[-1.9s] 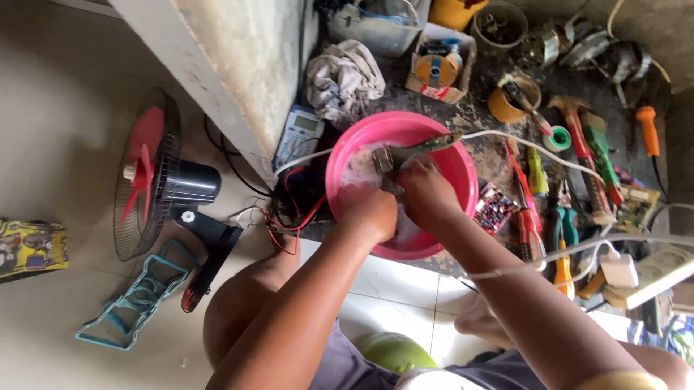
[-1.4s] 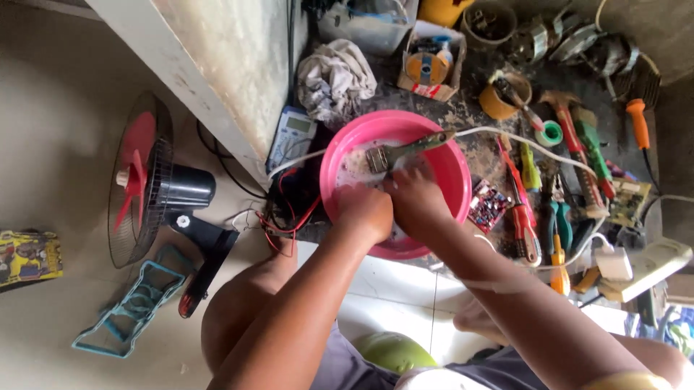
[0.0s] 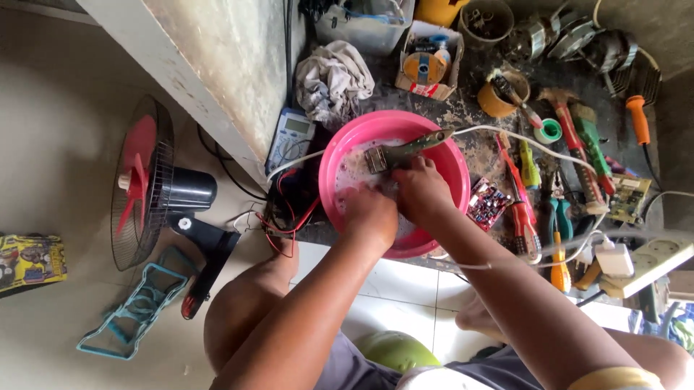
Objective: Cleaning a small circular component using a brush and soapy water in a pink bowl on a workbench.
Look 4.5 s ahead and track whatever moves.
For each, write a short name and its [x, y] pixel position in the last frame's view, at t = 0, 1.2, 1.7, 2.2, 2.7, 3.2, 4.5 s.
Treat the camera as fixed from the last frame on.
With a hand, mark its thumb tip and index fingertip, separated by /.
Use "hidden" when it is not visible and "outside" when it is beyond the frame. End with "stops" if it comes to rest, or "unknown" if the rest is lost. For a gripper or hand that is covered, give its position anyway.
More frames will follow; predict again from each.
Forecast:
right hand: [398, 192]/[394, 182] [411, 204]/[403, 183] [405, 198]/[402, 183] [403, 196]/[403, 189] [398, 192]/[396, 184] [398, 204]/[397, 199] [394, 203]/[391, 194]

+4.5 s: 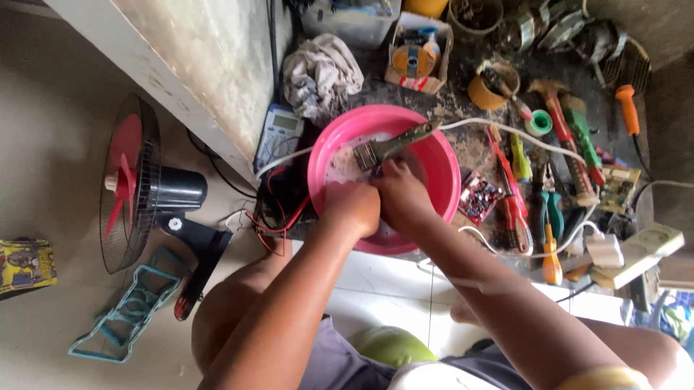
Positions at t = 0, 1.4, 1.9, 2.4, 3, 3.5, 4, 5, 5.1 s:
right hand: [386, 200]/[382, 192] [384, 192]/[385, 185] [386, 202]/[386, 196] [391, 188]/[392, 181] [392, 195]/[393, 184] [384, 187]/[392, 179] [389, 197]/[393, 190] stops

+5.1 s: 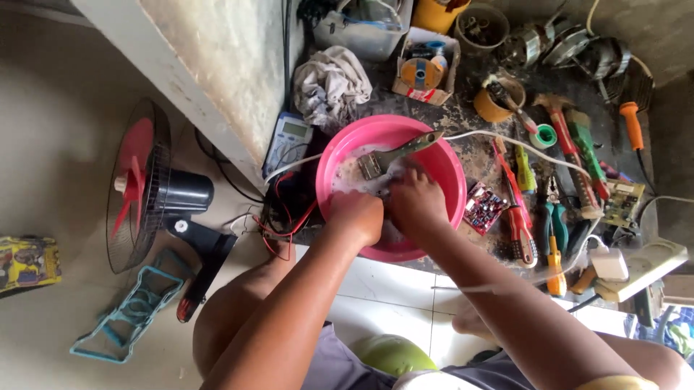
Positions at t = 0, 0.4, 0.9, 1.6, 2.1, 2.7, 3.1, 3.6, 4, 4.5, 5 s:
paintbrush with dark green handle: [398, 153] [398, 153] [398, 153] [398, 153] [398, 153] [398, 153] [400, 162] [412, 184] [419, 187] [439, 198] [428, 195]
small brown circular component with metal center: hidden hidden [405, 202] [397, 195] [395, 199] [366, 188] [349, 180] [344, 177] [352, 172] [361, 181] [359, 176]
left hand: [368, 217]/[368, 222] [367, 216]/[369, 221] [371, 214]/[372, 212] [385, 188]/[384, 177] [379, 211]/[387, 189] [355, 196]/[355, 187] [339, 186]/[337, 172] [345, 183]/[346, 172] [354, 182]/[353, 167] [358, 182]/[359, 165] [360, 173]/[363, 166]
right hand: [392, 198]/[398, 192] [389, 191]/[400, 186] [391, 222]/[400, 183] [411, 202]/[414, 183] [406, 195]/[408, 185] [406, 180]/[408, 165] [391, 159]/[399, 157] [418, 181]/[422, 181] [423, 184]/[428, 186] [434, 188]/[443, 191] [431, 186]/[438, 189]

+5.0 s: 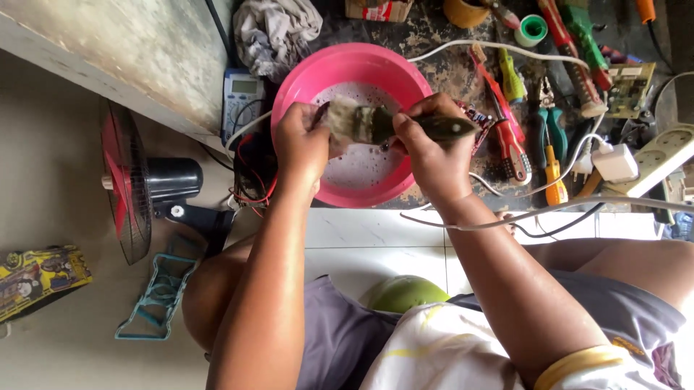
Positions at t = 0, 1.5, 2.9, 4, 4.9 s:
paintbrush with dark green handle: [395, 126] [403, 128] [406, 136] [428, 127] [408, 129]
small brown circular component with metal center: [325, 124] hidden hidden [363, 132] [350, 137]
left hand: [325, 120]/[328, 112] [323, 83]/[347, 104] [352, 152]/[354, 131] [359, 123]/[357, 122] [332, 107]/[343, 120]
right hand: [395, 114]/[406, 116] [402, 120]/[413, 121] [405, 137]/[410, 131] [434, 117]/[440, 118] [405, 121]/[409, 121]

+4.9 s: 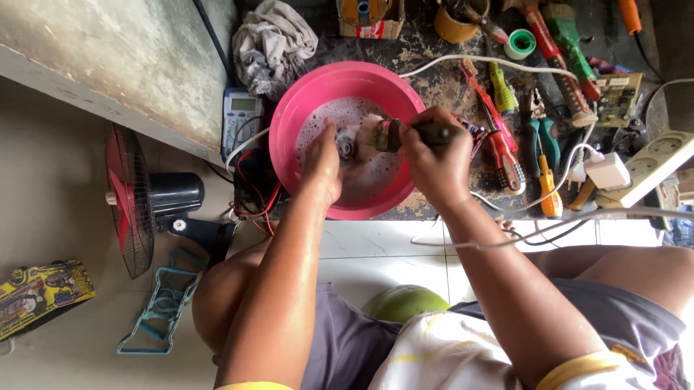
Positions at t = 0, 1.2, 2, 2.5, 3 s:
paintbrush with dark green handle: [401, 135] [415, 134] [394, 140] [383, 143] [376, 146]
left hand: [328, 115]/[339, 127] [345, 125]/[337, 129] [315, 91]/[345, 120] [306, 97]/[339, 119] [308, 96]/[336, 118]
right hand: [399, 128]/[402, 128] [413, 129]/[418, 127] [393, 131]/[400, 130] [385, 136]/[392, 133] [374, 156]/[370, 151]

